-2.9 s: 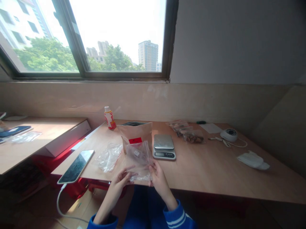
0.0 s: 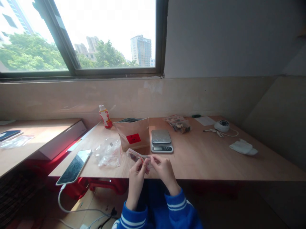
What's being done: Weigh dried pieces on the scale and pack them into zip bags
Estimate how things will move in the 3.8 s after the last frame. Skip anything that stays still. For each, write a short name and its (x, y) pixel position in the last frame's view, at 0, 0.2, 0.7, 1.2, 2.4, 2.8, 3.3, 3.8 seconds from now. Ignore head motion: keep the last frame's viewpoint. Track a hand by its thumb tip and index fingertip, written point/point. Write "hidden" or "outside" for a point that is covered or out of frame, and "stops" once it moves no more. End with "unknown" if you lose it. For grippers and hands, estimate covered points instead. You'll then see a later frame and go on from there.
clear zip bag with red seal: (140, 158) (152, 153) (147, 154) (139, 149) (140, 150) stops
bunch of dark dried slices: hidden hidden hidden hidden hidden (149, 140) (140, 120) (131, 120)
left hand: (149, 160)/(148, 168) (151, 163)/(152, 170) (145, 160)/(145, 151) (141, 153)/(141, 147) (141, 152)/(141, 148) (141, 153)/(140, 150) stops
right hand: (151, 157)/(147, 158) (166, 148)/(163, 148) (157, 143)/(153, 141) (147, 145)/(142, 144) (146, 150)/(139, 148) (148, 145)/(142, 143) (142, 123)/(139, 117) (133, 124)/(127, 121)

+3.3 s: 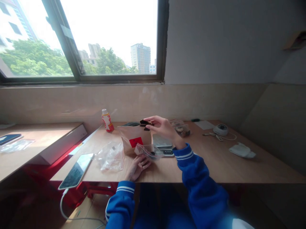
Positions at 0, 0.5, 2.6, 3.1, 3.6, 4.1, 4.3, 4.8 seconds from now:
bunch of dark dried slices: (145, 124) (136, 124) hidden hidden hidden hidden hidden hidden
small bunch of brown dried pieces: hidden hidden hidden hidden hidden hidden (152, 153) (154, 140)
right hand: (147, 126)/(144, 121) (138, 128)/(132, 125) (147, 161)/(145, 152) (149, 155)/(147, 152) (149, 158)/(149, 155) unknown

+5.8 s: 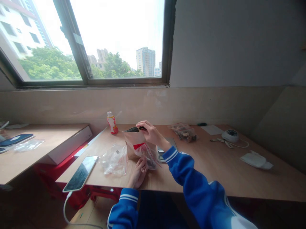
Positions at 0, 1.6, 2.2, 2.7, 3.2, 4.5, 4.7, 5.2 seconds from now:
clear zip bag with red seal: (148, 156) (147, 159) (146, 160) (147, 160) (147, 160) (147, 159) (150, 160) (161, 154)
left hand: (145, 160)/(143, 158) (144, 156)/(148, 154) (144, 158)/(145, 153) (145, 158)/(147, 155) (144, 158)/(145, 154) (142, 156)/(146, 151) (143, 156)/(147, 153) (150, 157)/(154, 159)
right hand: (142, 129)/(136, 127) (146, 159)/(146, 160) (146, 167)/(147, 164) (145, 167)/(143, 165) (151, 164)/(153, 163) (149, 155)/(153, 145) (153, 168)/(156, 161) (167, 165)/(166, 163)

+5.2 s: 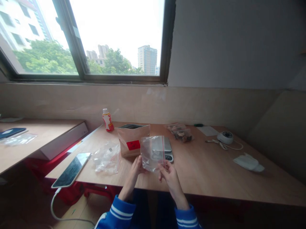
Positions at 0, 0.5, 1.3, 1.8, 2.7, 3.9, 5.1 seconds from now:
clear zip bag with red seal: (153, 153) (154, 156) (106, 156) (108, 154) stops
zip bag of mixed dried pieces: (182, 134) (182, 134) (182, 134) (182, 134) (179, 137) (145, 167) (151, 167)
left hand: (142, 156)/(146, 158) (145, 169)/(147, 167) (91, 170)/(93, 162) (113, 155)/(110, 150) (116, 151)/(119, 148) (149, 170)/(153, 174) (151, 176)/(151, 170)
right hand: (158, 164)/(158, 163) (163, 162)/(159, 164) (179, 160)/(175, 161) (175, 147)/(173, 146) (183, 145)/(184, 141) (150, 171)/(151, 172) (164, 162)/(167, 157)

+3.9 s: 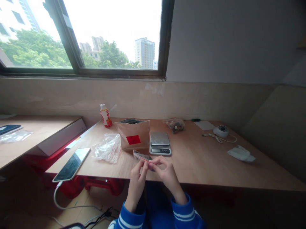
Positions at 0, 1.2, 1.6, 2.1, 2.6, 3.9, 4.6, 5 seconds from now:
zip bag of mixed dried pieces: (144, 160) (150, 160) (144, 150) (143, 151) (143, 148) (139, 149) stops
pale dried piece: hidden (156, 166) (154, 157) (153, 145) (151, 134) hidden hidden hidden
bunch of brown and black dried slices: hidden hidden hidden hidden hidden (144, 148) (143, 145) (138, 117)
left hand: (148, 163)/(151, 166) (150, 168)/(150, 163) (146, 156)/(144, 149) (144, 156)/(143, 150) (141, 153)/(142, 151) stops
right hand: (149, 164)/(150, 165) (162, 154)/(165, 150) (150, 151)/(145, 148) (148, 154)/(145, 151) (149, 135)/(148, 132) (145, 148)/(138, 146) (145, 146)/(144, 145) (138, 119)/(140, 117)

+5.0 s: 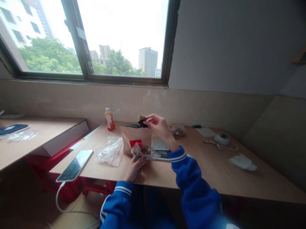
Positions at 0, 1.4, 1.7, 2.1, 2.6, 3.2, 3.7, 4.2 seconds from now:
left hand: (143, 157)/(142, 153) (142, 156)/(141, 153) (136, 152)/(140, 151) stops
right hand: (143, 123)/(144, 121) (149, 130)/(144, 130) (148, 147)/(142, 150) unknown

